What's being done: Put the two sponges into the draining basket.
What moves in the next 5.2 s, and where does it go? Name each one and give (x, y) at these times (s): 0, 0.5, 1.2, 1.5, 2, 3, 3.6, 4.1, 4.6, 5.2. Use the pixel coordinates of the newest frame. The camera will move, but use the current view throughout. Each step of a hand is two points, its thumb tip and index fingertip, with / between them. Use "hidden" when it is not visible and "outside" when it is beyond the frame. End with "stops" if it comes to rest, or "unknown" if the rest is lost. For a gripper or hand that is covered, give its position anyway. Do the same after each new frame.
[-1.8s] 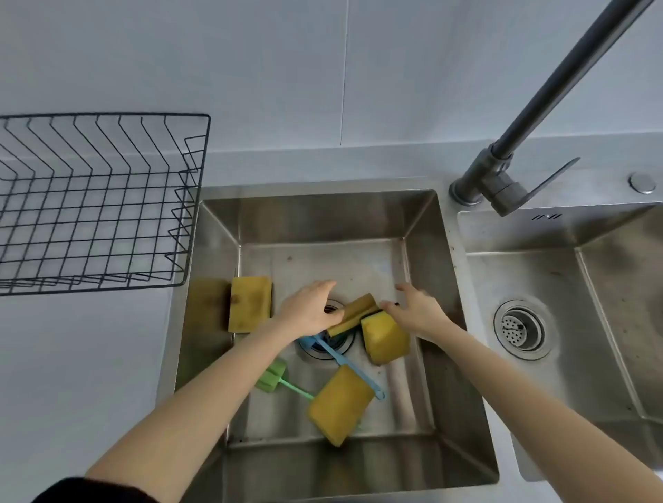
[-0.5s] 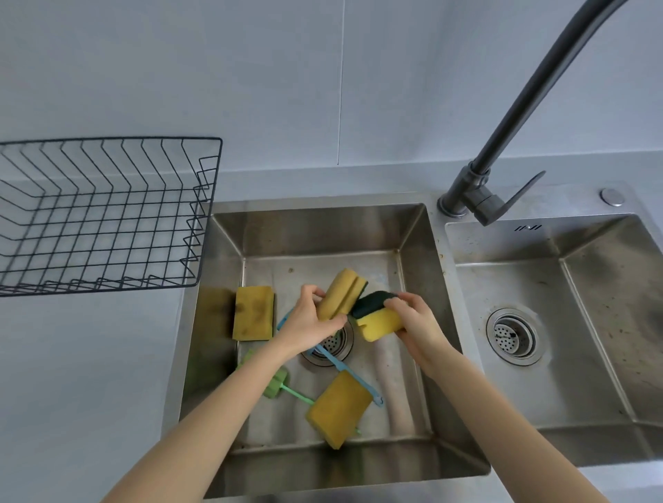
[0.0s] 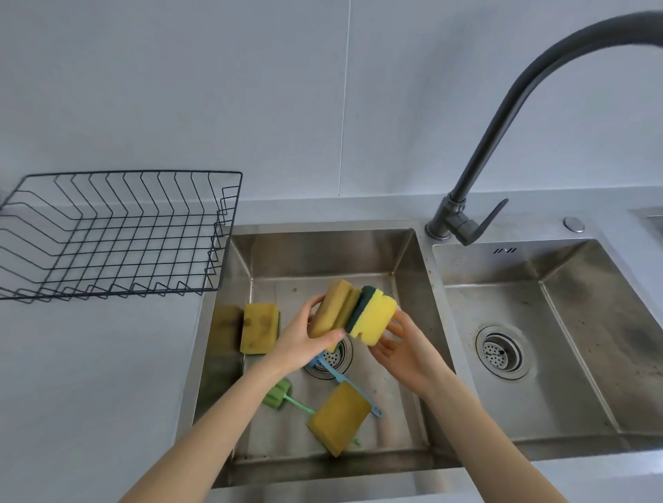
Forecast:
brownish yellow sponge: (335, 309) (328, 319) (297, 332) (246, 315) (122, 273) (109, 230) (131, 225) (159, 222) stops
bright yellow sponge: (372, 315) (370, 312) (360, 316) (325, 305) (233, 261) (191, 213) (185, 219) (195, 219) (192, 218) (199, 220)
left hand: (347, 331)/(332, 292) (320, 309)/(325, 290) (292, 331)/(278, 321) (224, 313)/(221, 299) (97, 274)/(103, 263) (87, 224)/(93, 223) (111, 219)/(114, 221) (142, 213)/(142, 217) (150, 211)/(141, 211) (174, 211)/(165, 187)
right hand: (386, 308)/(369, 315) (382, 302)/(360, 309) (373, 314)/(368, 305) (338, 302)/(338, 291) (243, 257)/(257, 253) (192, 203)/(208, 200) (186, 212)/(194, 196) (200, 228)/(187, 202) (199, 234)/(186, 201) (229, 241)/(221, 198)

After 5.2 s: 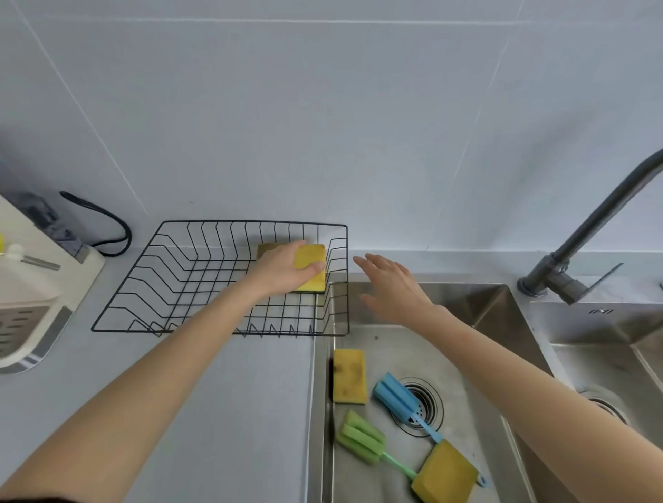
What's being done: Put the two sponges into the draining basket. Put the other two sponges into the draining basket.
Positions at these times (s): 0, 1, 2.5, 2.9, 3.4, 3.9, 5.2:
stained yellow sponge: (349, 375) (349, 375) (366, 373) (383, 362) (401, 334) (323, 301) (171, 262)
plain yellow sponge: (444, 475) (444, 475) (442, 477) (447, 414) (468, 351) (412, 309) (228, 258)
left hand: (324, 261)/(306, 239) (416, 355)/(391, 334) (375, 380)/(352, 365) (389, 369)/(367, 352) (400, 343)/(379, 319) (312, 310)/(294, 285) (157, 263)/(144, 253)
right hand: (363, 289)/(354, 250) (458, 408)/(438, 372) (453, 468)/(452, 450) (461, 411)/(471, 416) (487, 356)/(491, 366) (427, 313)/(433, 322) (232, 255)/(238, 263)

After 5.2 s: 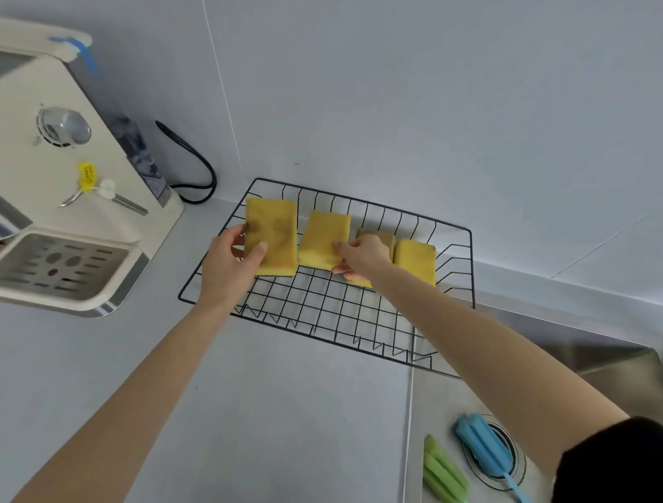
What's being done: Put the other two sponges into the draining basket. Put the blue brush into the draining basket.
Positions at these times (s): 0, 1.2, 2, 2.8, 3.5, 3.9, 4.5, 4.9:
stained yellow sponge: (271, 236) (292, 239) (297, 242) (290, 241) stops
left hand: (262, 238)/(245, 219) (285, 236)/(271, 220) (298, 240)/(282, 219) (427, 272)/(413, 221) (574, 393)/(572, 339) (554, 446)/(551, 398) (501, 474)/(505, 432) (496, 463)/(501, 423)
right hand: (336, 240)/(340, 250) (325, 272)/(329, 229) (328, 272)/(333, 227) (466, 300)/(478, 241) (584, 414)/(596, 354) (572, 470)/(568, 423) outside outside/(546, 493)

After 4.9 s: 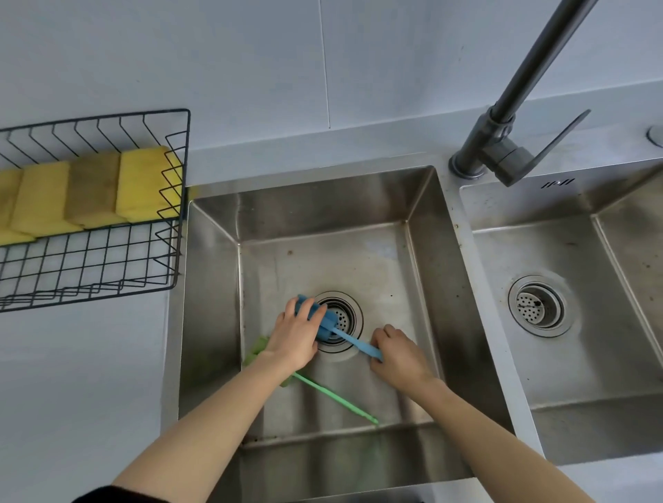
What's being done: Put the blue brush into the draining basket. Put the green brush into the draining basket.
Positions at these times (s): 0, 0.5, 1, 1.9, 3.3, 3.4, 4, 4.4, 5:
blue sponge brush: (338, 332) (333, 307) (327, 290) (163, 214) (150, 214) (140, 215) (130, 222) stops
left hand: (316, 335)/(324, 297) (313, 317)/(314, 279) (296, 306)/(294, 265) (97, 258)/(72, 208) (112, 216)/(103, 180) (112, 204)/(105, 169) (255, 251)/(263, 224) (299, 332)/(304, 298) (284, 380)/(294, 346)
right hand: (374, 351)/(374, 339) (374, 319)/(372, 305) (394, 296)/(391, 290) (239, 149)/(217, 169) (232, 183)/(251, 172) (239, 187)/(257, 172) (321, 284)/(327, 261) (340, 346)/(340, 329) (331, 404)/(333, 388)

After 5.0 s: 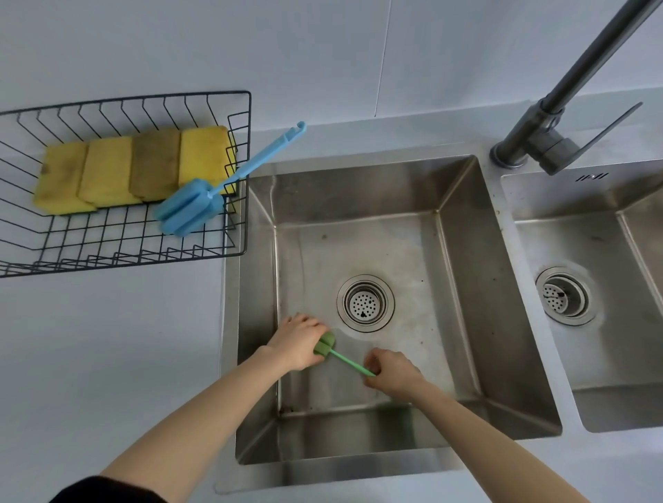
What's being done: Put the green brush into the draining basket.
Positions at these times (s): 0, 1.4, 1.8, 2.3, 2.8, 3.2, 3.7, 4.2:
green sponge brush: (336, 354) (365, 316) (376, 290) (330, 239) (232, 197) (200, 202) (217, 209) (216, 218)
left hand: (324, 353)/(331, 323) (337, 307)/(341, 288) (341, 289)/(344, 267) (276, 247)/(280, 218) (156, 214)/(159, 180) (139, 221)/(143, 192) (163, 222)/(175, 204) (180, 233)/(182, 203)
right hand: (367, 379)/(366, 365) (411, 320)/(416, 315) (449, 282)/(452, 272) (474, 204)/(472, 194) (365, 152)/(351, 137) (308, 152)/(295, 144) (309, 155)/(302, 157) (295, 181)/(295, 178)

